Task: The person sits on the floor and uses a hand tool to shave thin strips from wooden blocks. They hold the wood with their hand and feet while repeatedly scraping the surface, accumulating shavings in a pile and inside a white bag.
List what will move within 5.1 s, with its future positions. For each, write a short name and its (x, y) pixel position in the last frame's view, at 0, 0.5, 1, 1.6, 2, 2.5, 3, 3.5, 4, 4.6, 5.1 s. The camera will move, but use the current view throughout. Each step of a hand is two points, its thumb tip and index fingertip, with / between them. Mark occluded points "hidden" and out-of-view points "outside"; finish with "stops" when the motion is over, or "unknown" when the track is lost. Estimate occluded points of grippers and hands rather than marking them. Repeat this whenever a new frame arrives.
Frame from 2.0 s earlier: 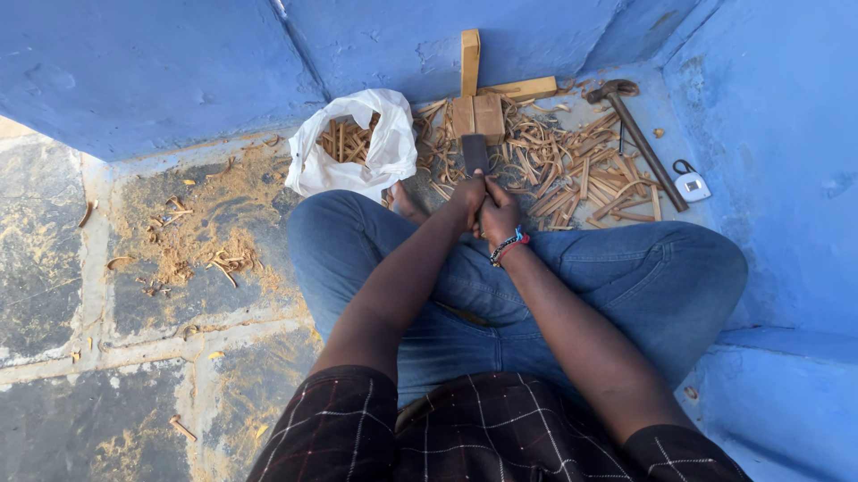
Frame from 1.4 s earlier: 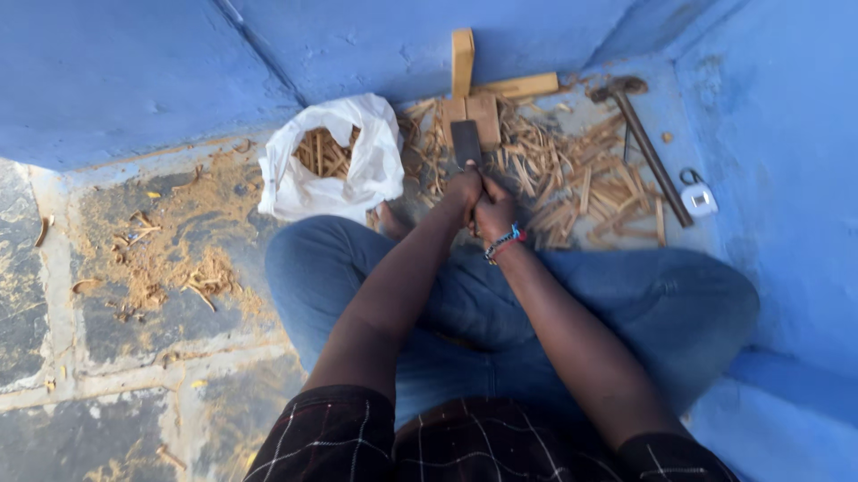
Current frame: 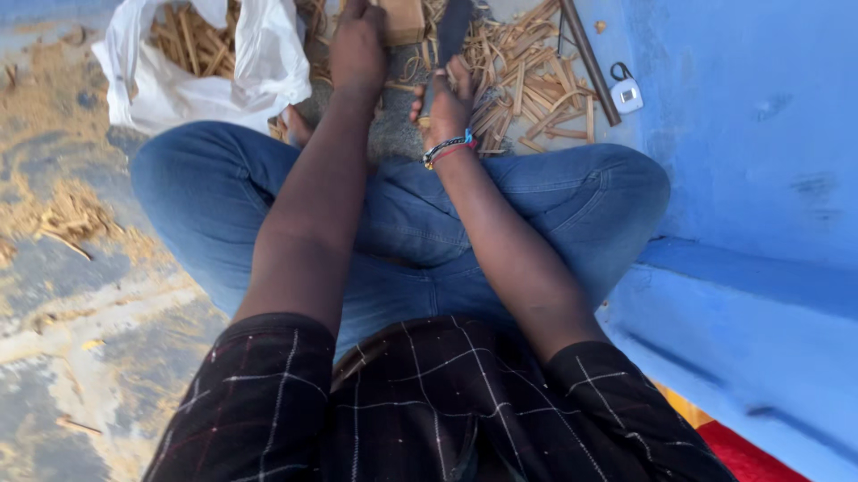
wide flat chisel: (450, 43) (425, 57) (401, 70) (387, 36) (381, 22) (371, 1) (409, 26) (407, 52) (389, 34) (384, 25) (372, 8)
right hand: (440, 73)/(453, 57) (405, 72)/(403, 76) (403, 96)/(410, 75) (402, 81)/(394, 61) (396, 70)/(386, 50) (387, 53)/(385, 31) (398, 63)/(410, 43) (405, 81)/(413, 60) (392, 64)/(395, 45) (392, 60)/(388, 43) (390, 50)/(384, 26)

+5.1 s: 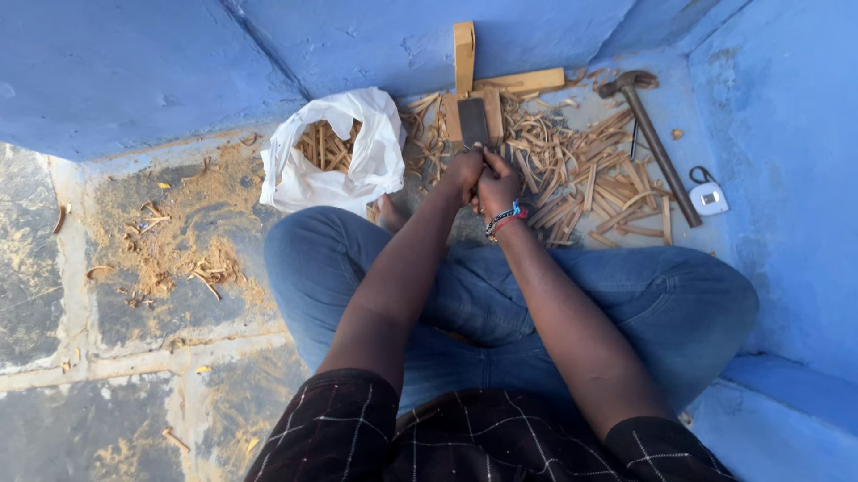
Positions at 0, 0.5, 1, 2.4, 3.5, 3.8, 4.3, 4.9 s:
wide flat chisel: (475, 134) (505, 126) (511, 133) (503, 141) (478, 137) (475, 126) (517, 127) (521, 131)
thin wooden peg: (468, 94) (473, 117) (466, 103) (468, 104) (470, 110) (470, 110) (470, 110) (483, 120)
left hand: (479, 141)/(492, 164) (468, 140)/(460, 144) (460, 127)/(462, 119) (468, 128)/(474, 118) (480, 143)/(496, 168) (480, 131)/(499, 156) (470, 132)/(462, 130) (468, 132)/(475, 119)
right hand: (486, 165)/(483, 147) (495, 164)/(507, 146) (504, 163)/(515, 148) (495, 168)/(507, 152) (487, 168)/(483, 155) (487, 161)/(482, 148) (508, 153)/(516, 137) (511, 164)/(526, 143)

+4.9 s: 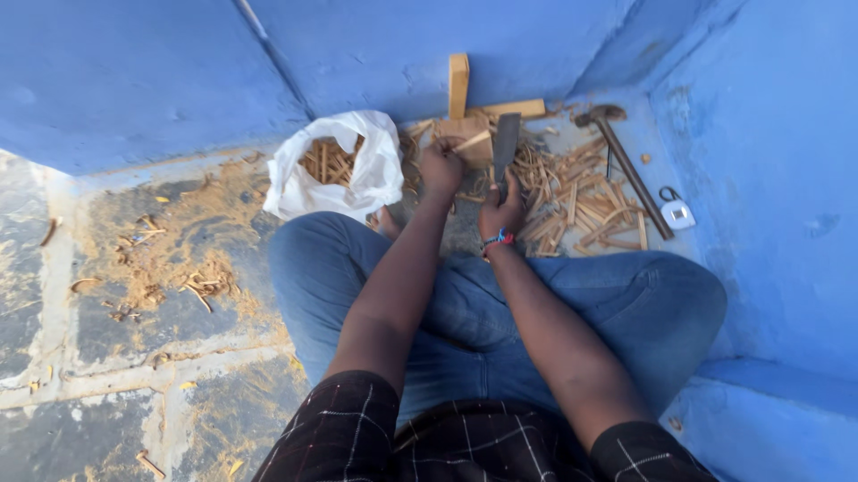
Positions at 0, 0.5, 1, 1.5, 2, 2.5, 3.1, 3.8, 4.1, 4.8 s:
wide flat chisel: (503, 154) (486, 163) (493, 162) (493, 160) (494, 156) (497, 161) (506, 165) (494, 164) (488, 166) (480, 169)
thin wooden peg: (471, 142) (465, 137) (466, 158) (483, 181) (488, 178) (474, 180) hidden hidden (448, 134) (462, 131)
left hand: (454, 155)/(460, 143) (466, 151)/(459, 130) (464, 150)/(476, 137) (476, 161)/(485, 165) (486, 172)/(494, 174) (461, 157)/(470, 161) (465, 165)/(455, 159) (468, 172)/(460, 155) (457, 162)/(463, 150) (459, 165)/(464, 153)
right hand: (494, 184)/(507, 165) (485, 192)/(496, 171) (490, 192)/(500, 173) (488, 190)/(499, 171) (492, 184)/(501, 171) (483, 185)/(501, 170) (494, 195)/(507, 176) (483, 197)/(497, 181) (481, 200)/(493, 184) (476, 198)/(483, 187)

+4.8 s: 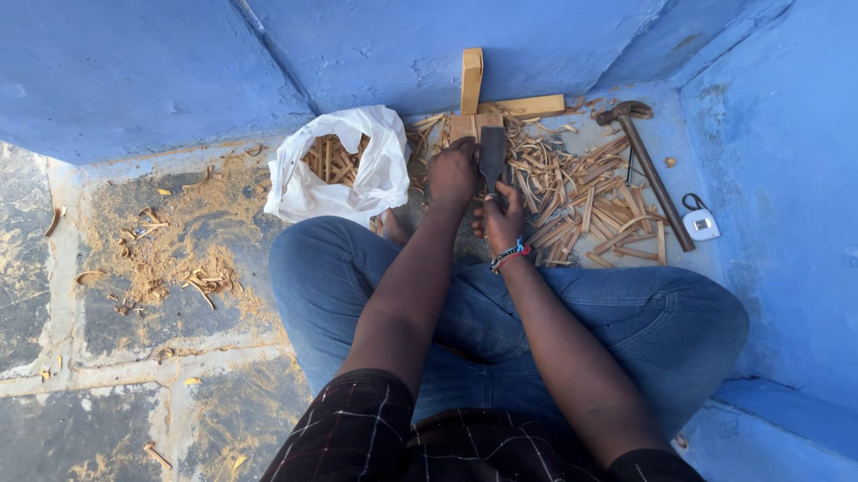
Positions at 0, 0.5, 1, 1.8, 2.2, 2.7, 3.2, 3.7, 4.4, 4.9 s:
wide flat chisel: (492, 166) (499, 170) (486, 175) (476, 156) (504, 148) (503, 162) (499, 163) (496, 161) (491, 162) (482, 164)
left hand: (470, 163)/(476, 149) (485, 164)/(472, 165) (486, 176)/(501, 196) (477, 155)/(489, 174) (461, 160)/(458, 148) (474, 169)/(476, 162) (463, 164)/(465, 156) (464, 163)/(470, 150) (464, 161)/(462, 137) (482, 169)/(492, 189)
right hand: (487, 197)/(495, 185) (494, 199)/(502, 178) (493, 210)/(491, 191) (483, 194)/(483, 171) (491, 188)/(507, 166) (493, 191)/(506, 171) (492, 193)/(504, 173) (488, 194)/(500, 173) (485, 196)/(495, 176) (488, 206)/(486, 182)

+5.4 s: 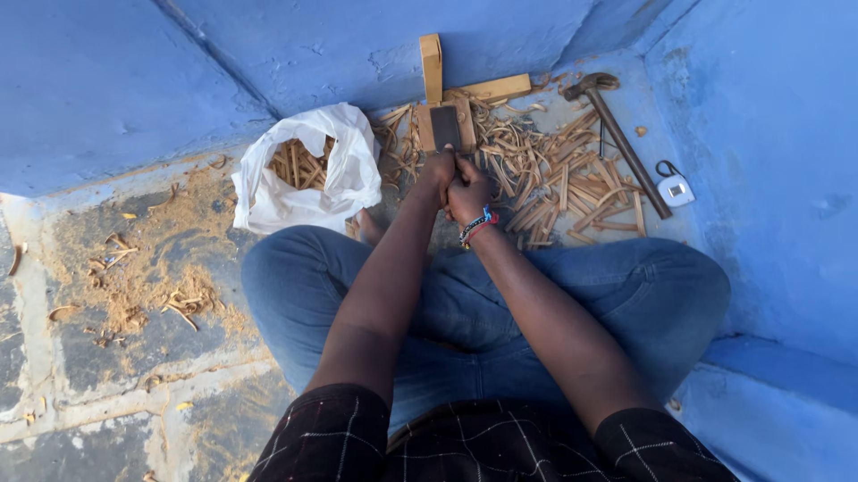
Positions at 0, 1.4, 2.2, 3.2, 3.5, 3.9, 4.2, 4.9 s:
wide flat chisel: (446, 137) (442, 131) (517, 148) (517, 188) (520, 187) (517, 183) (513, 189) (515, 178)
thin wooden peg: hidden hidden (467, 138) (472, 188) (470, 199) (464, 208) (361, 121) hidden
left hand: (447, 145)/(462, 163) (441, 140)/(456, 159) (449, 141)/(454, 130) (462, 175)/(468, 170) (465, 187)/(469, 189) (458, 175)/(453, 180) (359, 131)/(360, 121) (359, 212)/(345, 192)
right hand: (454, 181)/(451, 154) (450, 176)/(448, 151) (506, 174)/(518, 158) (516, 207)/(522, 191) (518, 207)/(524, 192) (514, 205)/(523, 186) (511, 211)/(519, 192) (512, 197)/(520, 179)

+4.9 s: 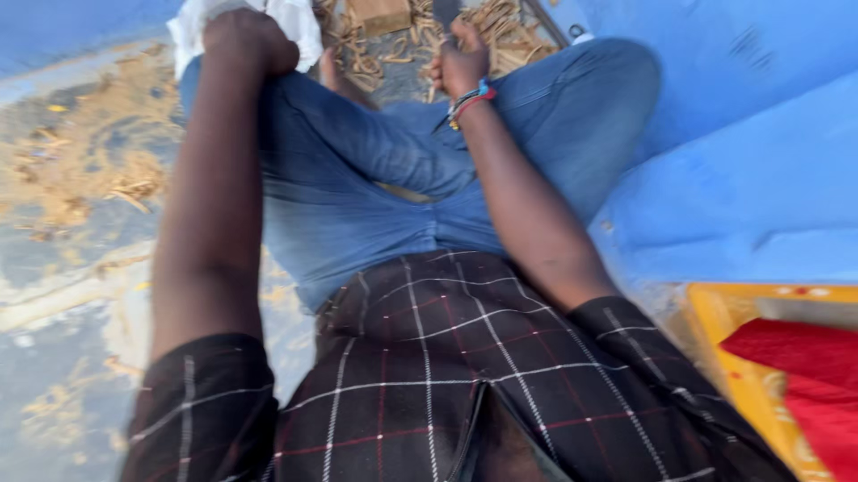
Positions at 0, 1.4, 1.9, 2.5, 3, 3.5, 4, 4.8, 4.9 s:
wide flat chisel: (446, 19) (388, 48) (375, 66) (371, 58) (370, 52) (369, 69) stops
left hand: (281, 49)/(267, 35) (323, 50)/(311, 59) (349, 32)/(342, 29) (525, 87)/(534, 45) (519, 96)/(539, 77) (512, 58)/(522, 16) (503, 66)/(517, 44) (448, 62)/(451, 49) (443, 59)/(442, 42)
right hand: (446, 40)/(453, 21) (396, 85)/(401, 67) (382, 105)/(391, 85) (378, 103)/(387, 85) (376, 90)/(388, 75) (371, 106)/(376, 91) (378, 106)/(371, 98) (381, 114)/(391, 83) (382, 113)/(387, 84)

